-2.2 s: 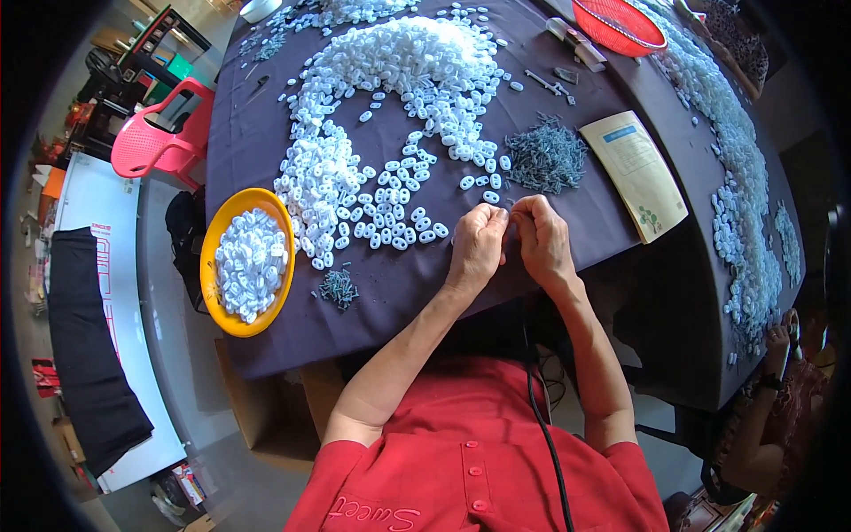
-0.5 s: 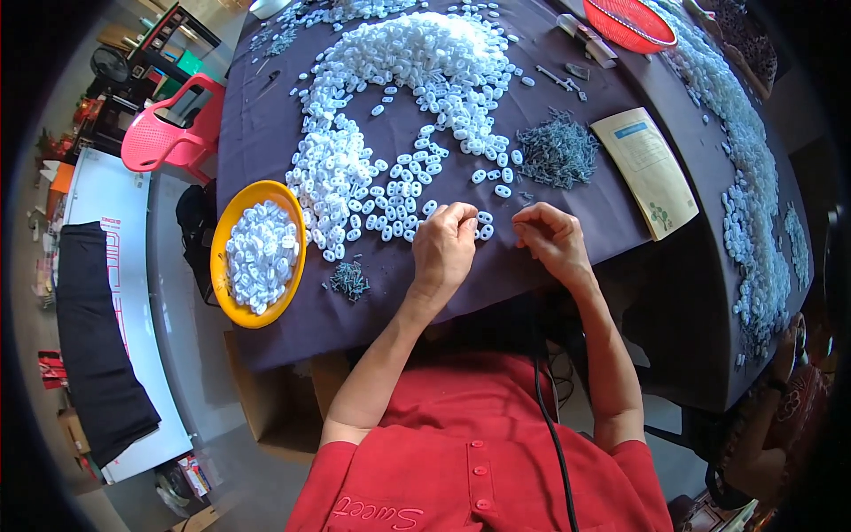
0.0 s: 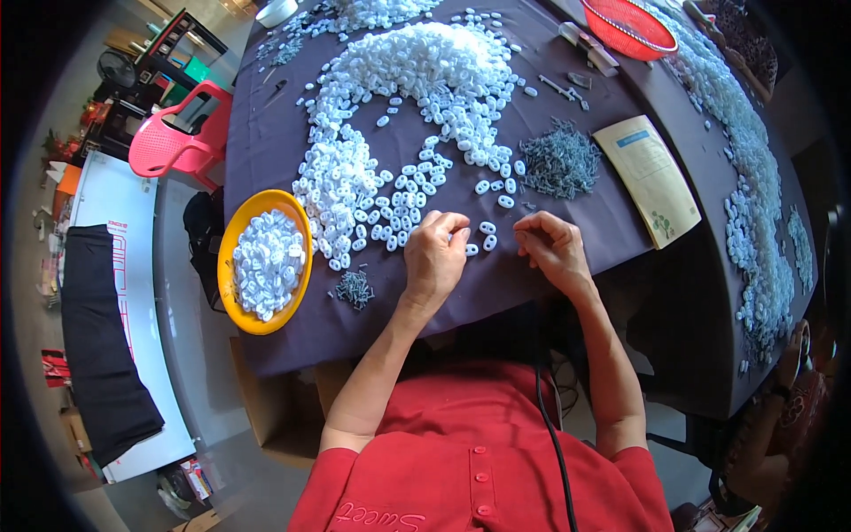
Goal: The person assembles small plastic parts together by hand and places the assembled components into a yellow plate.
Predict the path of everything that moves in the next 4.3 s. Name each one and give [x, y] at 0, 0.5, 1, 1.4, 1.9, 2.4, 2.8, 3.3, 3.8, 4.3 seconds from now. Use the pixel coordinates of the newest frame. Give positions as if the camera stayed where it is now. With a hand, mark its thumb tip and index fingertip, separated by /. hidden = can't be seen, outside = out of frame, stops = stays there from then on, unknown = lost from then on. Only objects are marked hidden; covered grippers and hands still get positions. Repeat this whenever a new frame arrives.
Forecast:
white oval plastic base: [497, 185] [491, 209] [483, 238] [475, 264] [476, 264] [478, 264] [477, 267] [475, 260] [475, 261] [471, 253]
small grey metal spring: [515, 229] [512, 228] [506, 231] [482, 257] [482, 258] [483, 258] [481, 260] [479, 257] stops
left hand: [464, 227]/[463, 220] [496, 189]/[495, 184] [479, 248]/[481, 239] [473, 258]/[474, 248] [474, 257]/[476, 249] [475, 256]/[478, 248] [476, 258]/[480, 253] [468, 256]/[473, 249] [473, 257]/[476, 251] [469, 256]/[468, 247]
right hand: [523, 235]/[518, 232] [519, 236]/[516, 231] [509, 234]/[506, 228] [491, 255]/[485, 251] [489, 258]/[486, 259] [490, 258]/[488, 259] [491, 259]/[487, 265] [487, 261]/[480, 251] [485, 263]/[480, 263] [493, 230]/[494, 220]

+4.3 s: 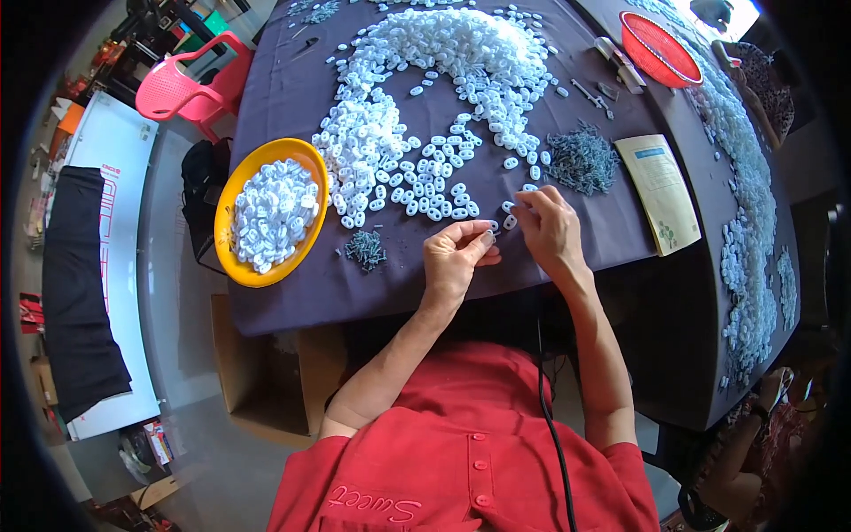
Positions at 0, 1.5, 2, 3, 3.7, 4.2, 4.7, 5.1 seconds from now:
white oval two-hole plastic cover: [511, 222] [494, 220] [489, 222] [495, 225] [494, 233] stops
right hand: [515, 212]/[518, 202] [499, 223]/[497, 213] [499, 226]/[496, 213] [496, 239]/[498, 216] [488, 244]/[493, 224] stops

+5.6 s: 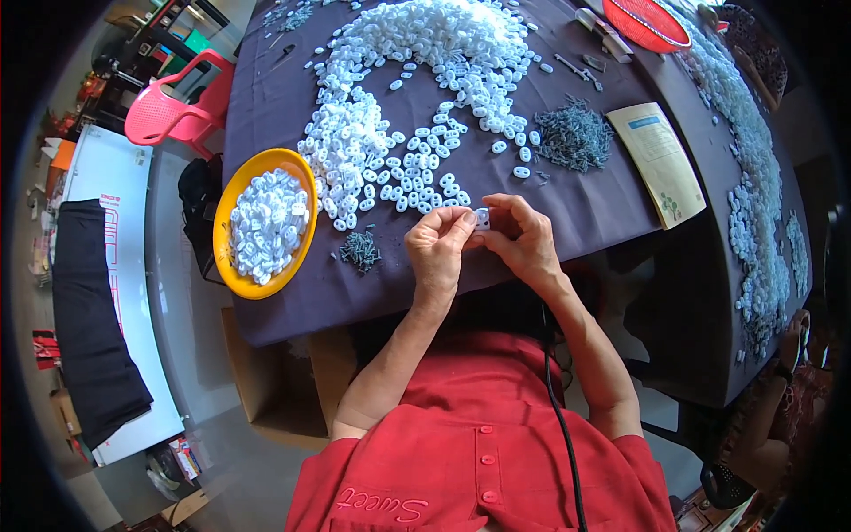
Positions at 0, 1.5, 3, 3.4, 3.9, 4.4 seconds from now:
white oval plastic base: [481, 219] [478, 220] [476, 229] [473, 225] [477, 226] [336, 218]
white oval two-hole plastic cover: [481, 218] [481, 220] [476, 229] [474, 225] [478, 226] [336, 218]
left hand: [469, 213]/[470, 210] [470, 216]/[473, 214] [467, 221]/[468, 220] [464, 220]/[465, 218] [467, 216]/[468, 215] [331, 216]/[334, 213]
right hand: [481, 234]/[487, 205] [479, 233]/[476, 208] [478, 235]/[475, 220] [476, 236]/[474, 213] [475, 237]/[475, 217] [490, 233]/[486, 221]

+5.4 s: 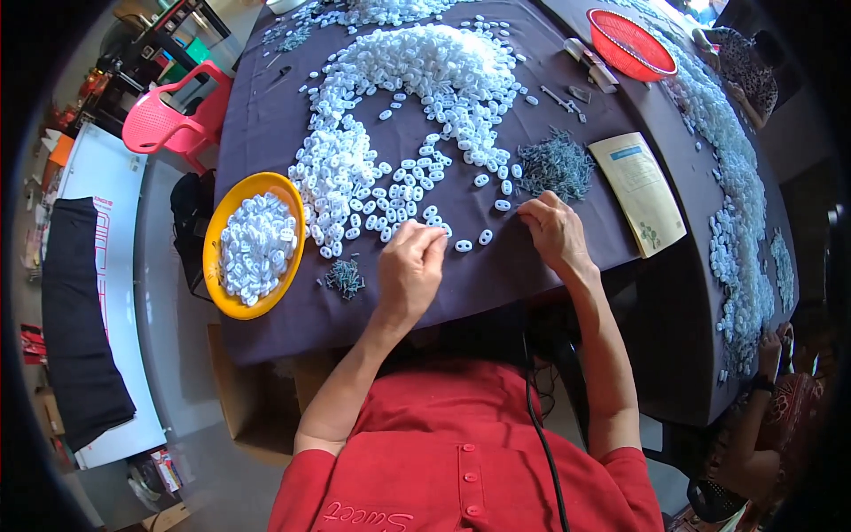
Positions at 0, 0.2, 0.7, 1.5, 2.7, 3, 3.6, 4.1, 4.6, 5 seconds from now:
white oval plastic base: hidden hidden hidden hidden hidden hidden [482, 214] [481, 236] [474, 251] [470, 248]
left hand: [440, 238]/[441, 234] [433, 232]/[432, 227] [430, 240]/[428, 231] [484, 164]/[484, 154] [488, 165]/[484, 167] [481, 162]/[478, 166] [483, 203]/[489, 207] [476, 231]/[477, 228] [468, 241]/[472, 239] [465, 245]/[471, 241]
right hand: [528, 216]/[526, 214] [532, 217]/[532, 212] [535, 219]/[537, 216] [528, 217]/[530, 216] [528, 216]/[531, 215] [529, 215]/[532, 213] [522, 219]/[522, 216] [491, 234]/[490, 234] [487, 243]/[485, 238] [483, 249]/[482, 237]

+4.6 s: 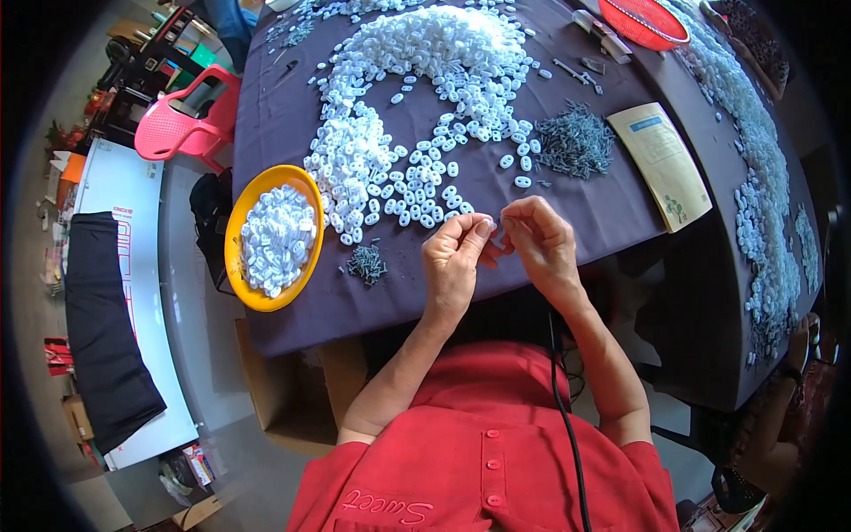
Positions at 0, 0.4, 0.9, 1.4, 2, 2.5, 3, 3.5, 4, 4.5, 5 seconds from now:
white oval plastic base: [495, 230] [491, 227] [490, 229] [490, 227] [490, 224] [485, 227] [477, 230] [468, 232] [480, 233] [483, 226] [485, 225]
white oval two-hole plastic cover: [523, 181] [523, 181] [523, 181] [523, 181] [523, 181] [523, 181] [523, 181] [514, 193] [504, 206] [508, 212] [496, 219]
small grey metal spring: [503, 221] [497, 225] [494, 226] [494, 227] [496, 226] [488, 227] [479, 229] [469, 231] [481, 232] [483, 226] [485, 225]
left hand: [487, 220]/[492, 219] [485, 224]/[490, 220] [489, 228]/[493, 223] [492, 231]/[493, 226] [491, 229]/[494, 226] [482, 227]/[488, 225] [482, 234]/[488, 230] [462, 232]/[467, 230] [474, 231]/[478, 226] stops
right hand: [507, 221]/[506, 216] [503, 228]/[501, 216] [502, 231]/[501, 219] [505, 233]/[505, 227] [503, 233]/[502, 223] [497, 231]/[494, 224] [500, 235]/[494, 229] [523, 184]/[524, 176] [512, 208]/[503, 195] [511, 215]/[502, 202] [502, 222]/[495, 207]

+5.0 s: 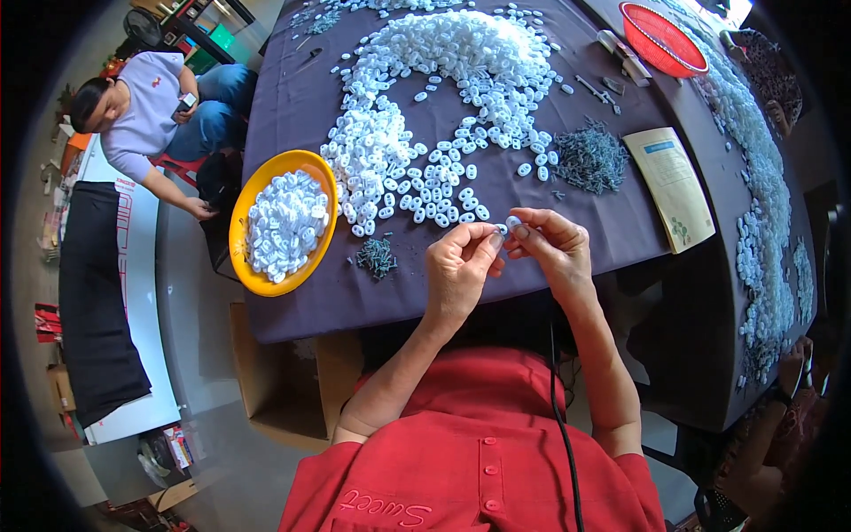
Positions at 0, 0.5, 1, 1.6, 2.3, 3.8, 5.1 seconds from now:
white oval two-hole plastic cover: [513, 223] [509, 226] [506, 228] [504, 228] [502, 229] [495, 235] [497, 241]
right hand: [518, 227]/[512, 213] [515, 231]/[510, 215] [515, 233]/[509, 219] [512, 234]/[507, 220] [507, 237]/[503, 223] [498, 249]/[495, 227] [498, 248]/[495, 230]

